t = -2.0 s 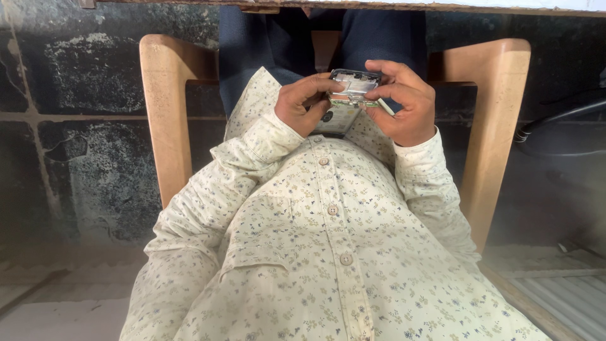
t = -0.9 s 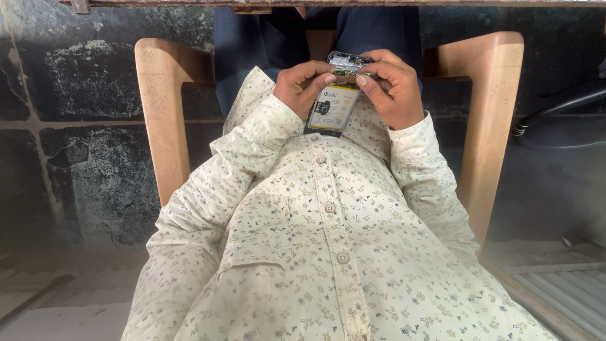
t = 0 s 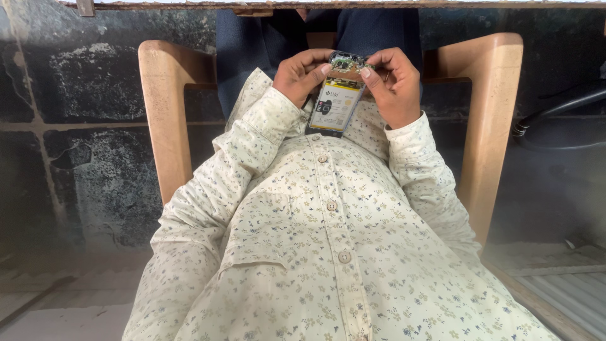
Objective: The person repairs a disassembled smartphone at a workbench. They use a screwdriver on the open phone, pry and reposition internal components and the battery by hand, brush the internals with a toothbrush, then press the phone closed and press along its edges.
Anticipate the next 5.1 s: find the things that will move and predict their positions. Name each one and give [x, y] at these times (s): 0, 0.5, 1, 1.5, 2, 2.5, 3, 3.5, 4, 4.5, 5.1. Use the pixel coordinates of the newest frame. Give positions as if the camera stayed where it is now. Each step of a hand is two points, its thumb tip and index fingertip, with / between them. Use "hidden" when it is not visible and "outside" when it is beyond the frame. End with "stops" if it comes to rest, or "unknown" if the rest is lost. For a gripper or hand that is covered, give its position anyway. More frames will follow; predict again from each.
left hand: [327, 68]/[335, 55] [327, 71]/[336, 61] [336, 68]/[340, 59] [329, 67]/[334, 59] [327, 69]/[330, 64] [327, 69]/[330, 62] [325, 66]/[329, 60] [324, 69]/[329, 63] [327, 83]/[331, 52] [328, 84]/[326, 51] [328, 85]/[325, 47]
right hand: [362, 70]/[369, 65] [362, 71]/[363, 70] [360, 72]/[370, 58] [346, 89]/[339, 75] [343, 89]/[336, 78] [352, 85]/[346, 81] [354, 87]/[348, 78] [363, 82]/[361, 69] [347, 68]/[349, 61] [353, 67]/[354, 61] [359, 68]/[356, 59]

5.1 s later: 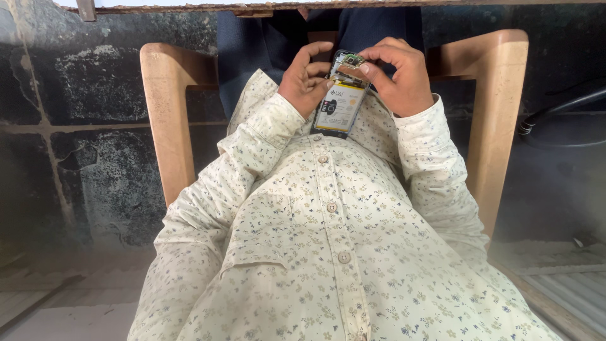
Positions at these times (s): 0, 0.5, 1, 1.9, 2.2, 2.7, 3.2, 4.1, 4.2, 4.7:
open smartphone with exposed battery: [342, 97] [343, 95] [343, 95] [349, 80] [351, 79] [348, 77] [344, 76] [344, 88] stops
green circuit board with copper shield: [354, 68] [356, 70] [357, 84] [373, 92] [375, 92] [373, 91] [368, 90] [353, 59] stops
left hand: [332, 84]/[329, 45] [334, 88]/[332, 48] [338, 94]/[333, 52] [342, 84]/[339, 58] [344, 83]/[340, 59] [342, 82]/[337, 57] [340, 80]/[334, 56] [340, 82]/[332, 36] [341, 82]/[335, 35] [344, 82]/[345, 61]
right hand: [363, 67]/[360, 57] [369, 70]/[365, 60] [373, 88]/[372, 82] [373, 93]/[382, 91] [375, 95]/[385, 93] [379, 94]/[385, 92] [375, 92]/[381, 90] [373, 58]/[372, 47] [373, 59]/[370, 48] [373, 61]/[368, 52]

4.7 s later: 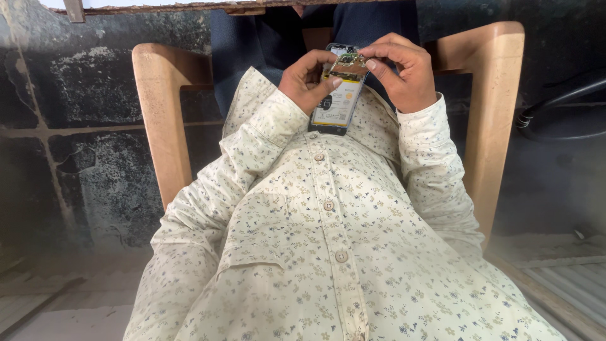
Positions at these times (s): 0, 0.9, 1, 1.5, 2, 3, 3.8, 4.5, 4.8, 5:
open smartphone with exposed battery: [339, 91] [340, 91] [340, 91] [340, 92] [340, 92] [339, 94] [328, 6] outside outside outside
green circuit board with copper shield: [349, 64] [349, 56] [349, 56] [347, 58] [347, 59] [346, 65] outside outside outside outside
left hand: [339, 83]/[339, 62] [335, 83]/[336, 43] [335, 82]/[336, 41] [335, 83]/[335, 40] [334, 83]/[335, 41] [331, 88]/[332, 47] [311, 2]/outside outside outside outside

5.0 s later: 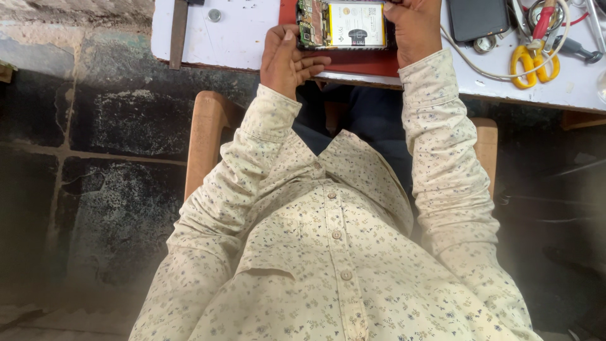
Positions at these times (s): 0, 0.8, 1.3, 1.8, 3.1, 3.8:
green circuit board with copper shield: [312, 22] [311, 29] [317, 28] [324, 30] [327, 56] [336, 45]
left hand: [287, 32]/[297, 28] [304, 48]/[292, 28] [305, 45]/[312, 18] [312, 45]/[317, 26] [325, 69]/[313, 30] [335, 45]/[333, 32]
right hand: [384, 6]/outside [381, 2]/outside outside [361, 25]/[339, 15] [346, 83]/outside [408, 81]/[439, 34]

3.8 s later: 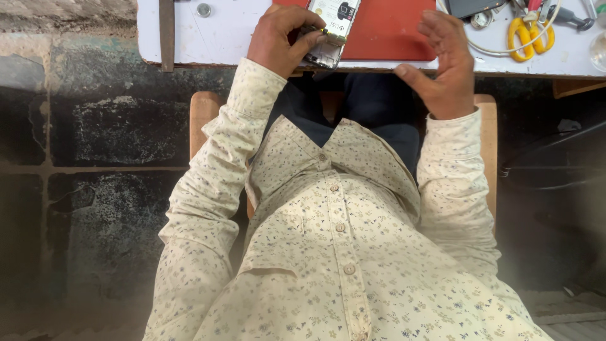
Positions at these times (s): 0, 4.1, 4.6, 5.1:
black phone: [473, 6] hidden [593, 12] [593, 12]
left hand: [321, 36]/[317, 22] [318, 32]/[316, 22] [315, 33]/[311, 23] [308, 34]/[306, 24]

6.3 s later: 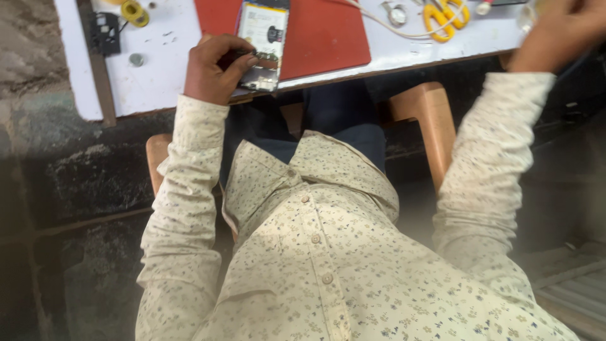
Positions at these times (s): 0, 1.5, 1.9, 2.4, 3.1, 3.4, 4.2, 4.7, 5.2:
green circuit board with copper shield: [260, 61] [286, 48] [286, 48] [286, 49] [286, 49] [286, 49] [284, 48] [283, 49] [272, 58]
left hand: [253, 58]/[248, 49] [278, 45]/[270, 38] [279, 46]/[271, 39] [279, 47]/[271, 40] [277, 47]/[271, 42] [277, 47]/[270, 42] [275, 47]/[269, 42] [276, 49]/[268, 41] [257, 66]/[250, 56]
right hand: outside [301, 60]/[305, 53] [301, 60]/[303, 53] [301, 61]/[305, 57] [300, 59]/[306, 56] [300, 58]/[306, 55] [300, 57]/[304, 54] [299, 58]/[304, 54] [294, 64]/[300, 61]

